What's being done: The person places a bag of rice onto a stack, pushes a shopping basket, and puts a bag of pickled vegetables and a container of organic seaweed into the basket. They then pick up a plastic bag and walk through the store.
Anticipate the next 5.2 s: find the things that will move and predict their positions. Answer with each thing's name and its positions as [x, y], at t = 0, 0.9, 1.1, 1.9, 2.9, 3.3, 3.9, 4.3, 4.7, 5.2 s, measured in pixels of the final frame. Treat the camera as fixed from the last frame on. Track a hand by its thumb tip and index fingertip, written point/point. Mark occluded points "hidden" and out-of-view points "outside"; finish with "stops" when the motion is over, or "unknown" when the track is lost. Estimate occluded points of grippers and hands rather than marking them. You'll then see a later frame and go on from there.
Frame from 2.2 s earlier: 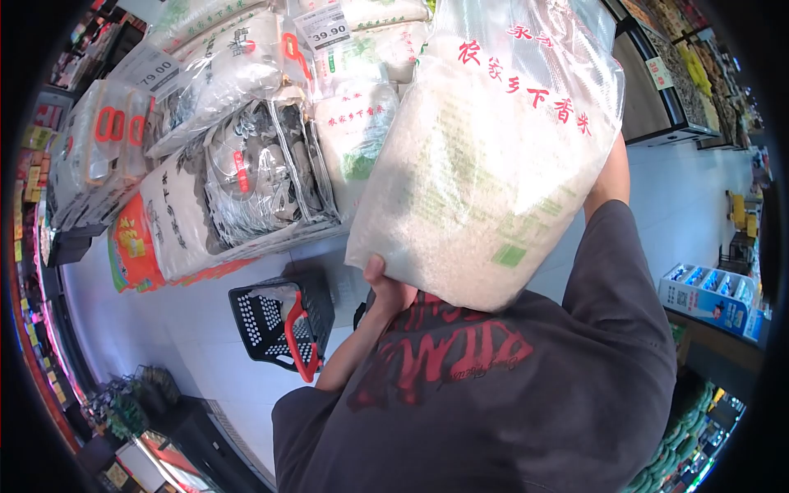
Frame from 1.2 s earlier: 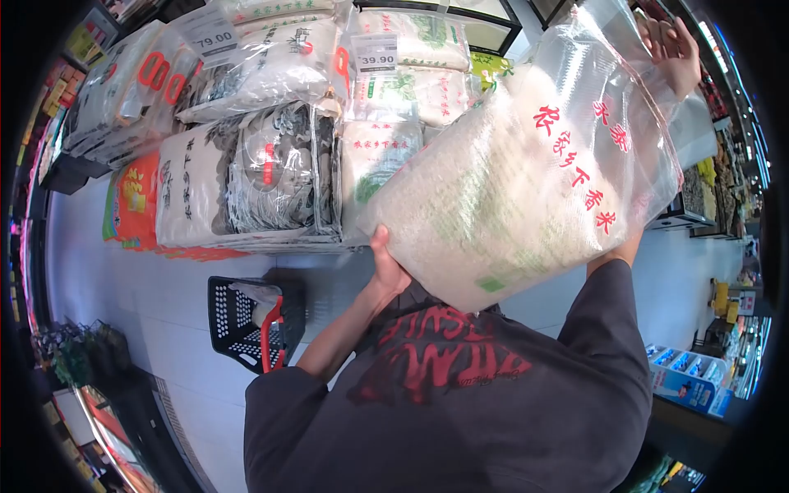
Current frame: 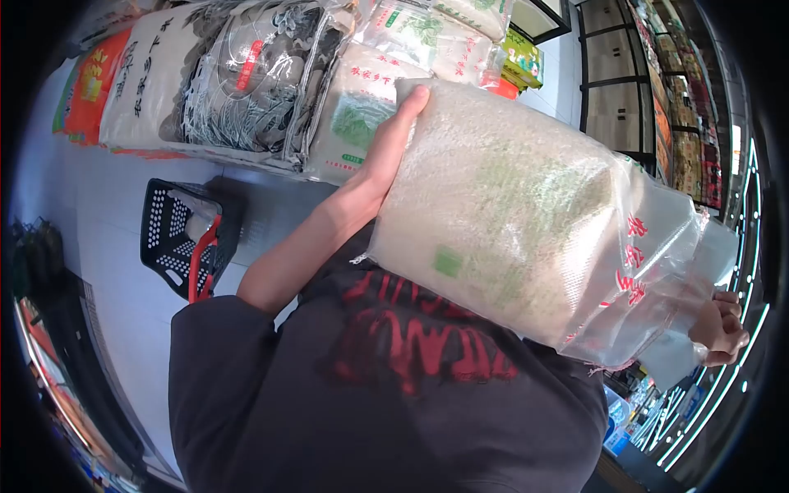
clear bag of white rice: [524, 222] [488, 226] [468, 201] [373, 116] [373, 114] [373, 117] [380, 113] stops
left hand: [420, 89]/[461, 111] [406, 129]/[430, 151] [397, 165]/[424, 179] [356, 200]/[367, 210] [328, 159]/[324, 161] [328, 156]/[324, 159] [333, 155]/[333, 158] [342, 166]/[317, 154] [360, 115]/[331, 98] [347, 116]/[332, 105]
right hand: [732, 345]/[731, 331] [738, 178]/[722, 192] [615, 60]/[622, 85] [406, 28]/[403, 28] [423, 66]/[419, 68] [429, 69]/[433, 74] [416, 95]/[436, 98] [414, 123]/[424, 122] [403, 119]/[413, 121] [400, 122]/[423, 120]

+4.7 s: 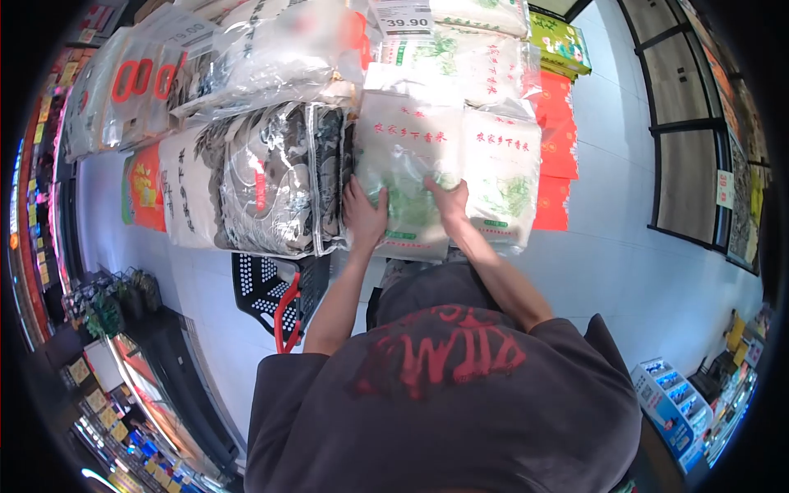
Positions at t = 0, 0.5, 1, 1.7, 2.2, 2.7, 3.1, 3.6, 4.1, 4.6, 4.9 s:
left hand: [384, 189]/[353, 177] [372, 192]/[357, 183] [403, 151]/[384, 122] [404, 199]/[381, 172] [406, 235]/[380, 206] [415, 232]/[390, 194] [401, 234]/[377, 202] [367, 233]/[340, 229] [376, 234]/[360, 232] [366, 233]/[366, 241] [360, 230]/[360, 235]
right hand: [427, 180]/[444, 174] [427, 181]/[456, 168] [429, 147]/[449, 133] [448, 169]/[469, 156] [424, 217]/[446, 190] [425, 208]/[450, 188] [429, 210]/[456, 192] [423, 225]/[439, 213] [428, 219]/[448, 207] stops

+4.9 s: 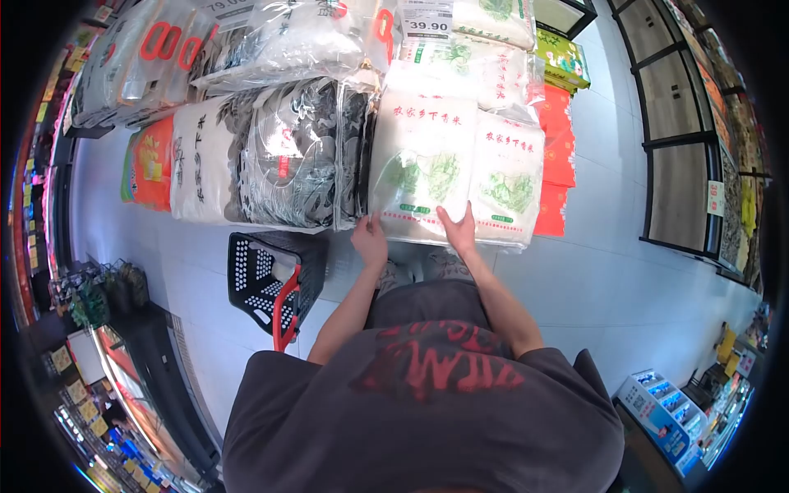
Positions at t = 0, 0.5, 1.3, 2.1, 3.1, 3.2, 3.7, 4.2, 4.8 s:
left hand: [376, 213]/[374, 219] [414, 233]/[401, 205] [436, 178]/[414, 149] [432, 165]/[407, 134] [442, 184]/[430, 149] [441, 207]/[432, 169] [442, 246]/[442, 194] [426, 228]/[442, 193] [416, 239]/[430, 210]
right hand: [441, 207]/[458, 195] [450, 164]/[482, 144] [424, 118]/[431, 95] [434, 135]/[440, 108] [452, 151]/[477, 133] [452, 168]/[477, 153] [458, 173]/[484, 158] [460, 175]/[484, 159] [485, 246]/[472, 243]

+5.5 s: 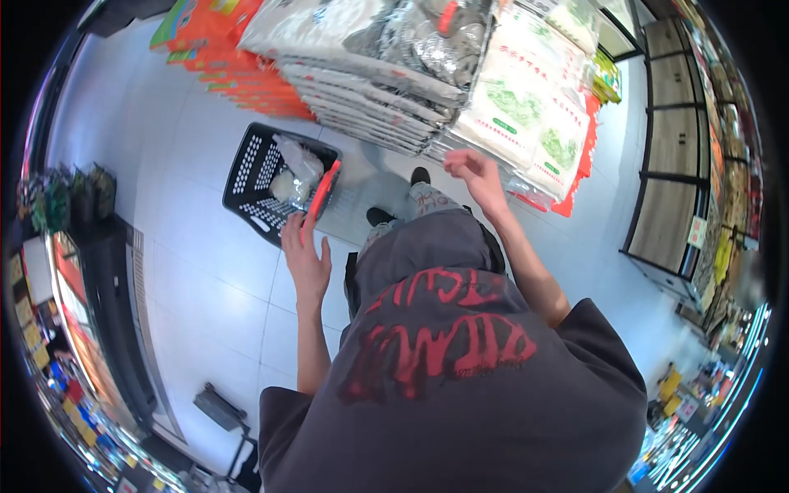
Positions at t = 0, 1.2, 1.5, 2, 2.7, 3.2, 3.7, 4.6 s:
black shopping basket with red handle: [281, 182] [229, 170] [202, 167] [163, 164] [131, 148] [119, 142] [109, 136] [92, 130]
left hand: [327, 238]/[314, 214] [254, 206]/[256, 208] [222, 188]/[224, 188] [169, 176]/[171, 176] [128, 161]/[131, 161] [115, 152]/[117, 151] [103, 144]/[104, 144] [85, 135]/[87, 135]
right hand: [457, 166]/[449, 158] [260, 176]/[259, 172] [223, 157]/[223, 156] [172, 151]/[173, 150] [130, 141]/[132, 142] [117, 134]/[119, 133] [105, 129]/[106, 128] [90, 122]/[92, 121]

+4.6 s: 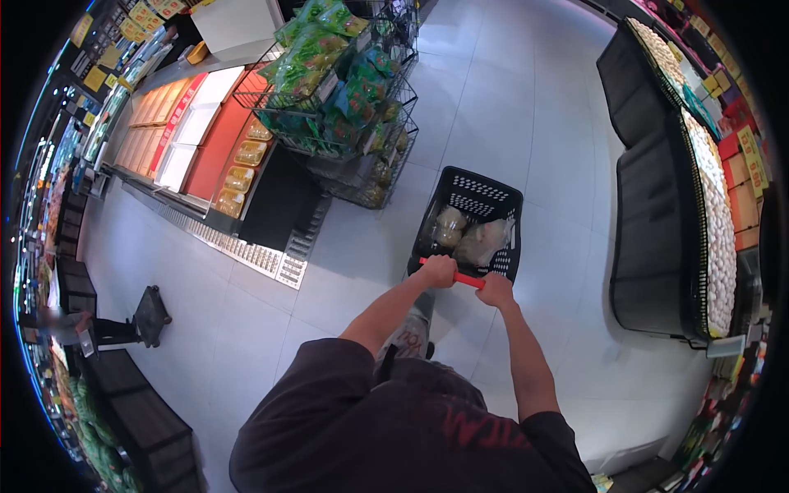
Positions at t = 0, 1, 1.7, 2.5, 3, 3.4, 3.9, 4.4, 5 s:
black shopping basket with red handle: [469, 228] [499, 124] [499, 90] [492, 64] [497, 60] [498, 54] [498, 57] [491, 59] [493, 61]
green bag of pickled vegetables: hidden hidden [310, 62] [310, 62] [310, 62] [310, 62] [310, 62] [305, 62] [318, 13]
left hand: [449, 278]/[448, 278] [489, 146]/[487, 148] [494, 106]/[493, 108] [497, 77]/[497, 79] [499, 71]/[497, 73] [498, 57]/[496, 54] [355, 22]/[341, 22] [319, 38]/[306, 47] outside/[318, 0]
right hand: [479, 292]/[481, 287] [513, 156]/[516, 155] [519, 115]/[520, 115] [520, 84]/[520, 85] [521, 74]/[522, 78] [517, 68]/[518, 70] stops

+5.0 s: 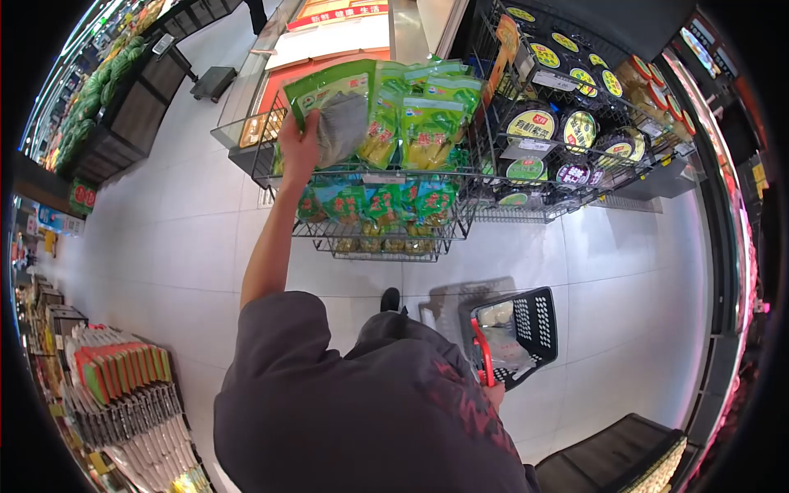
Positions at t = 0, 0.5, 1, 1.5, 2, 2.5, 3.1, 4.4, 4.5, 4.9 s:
black shopping basket with red handle: [509, 336] [527, 340] stops
green bag of pickled vegetables: [333, 113] [431, 184] [481, 228] [481, 243] [488, 248] [492, 248] [516, 269] [503, 295] [504, 301] [514, 360]
left hand: [315, 113]/[315, 109] [400, 177]/[404, 163] [463, 221]/[470, 205] [472, 238]/[480, 226] [479, 242]/[487, 229] [484, 244]/[492, 229] [509, 255]/[518, 240] [508, 296]/[530, 317] [504, 300]/[525, 320] [517, 339]/[513, 353]
right hand: [483, 382]/[487, 381] [626, 351]/[642, 331] unknown

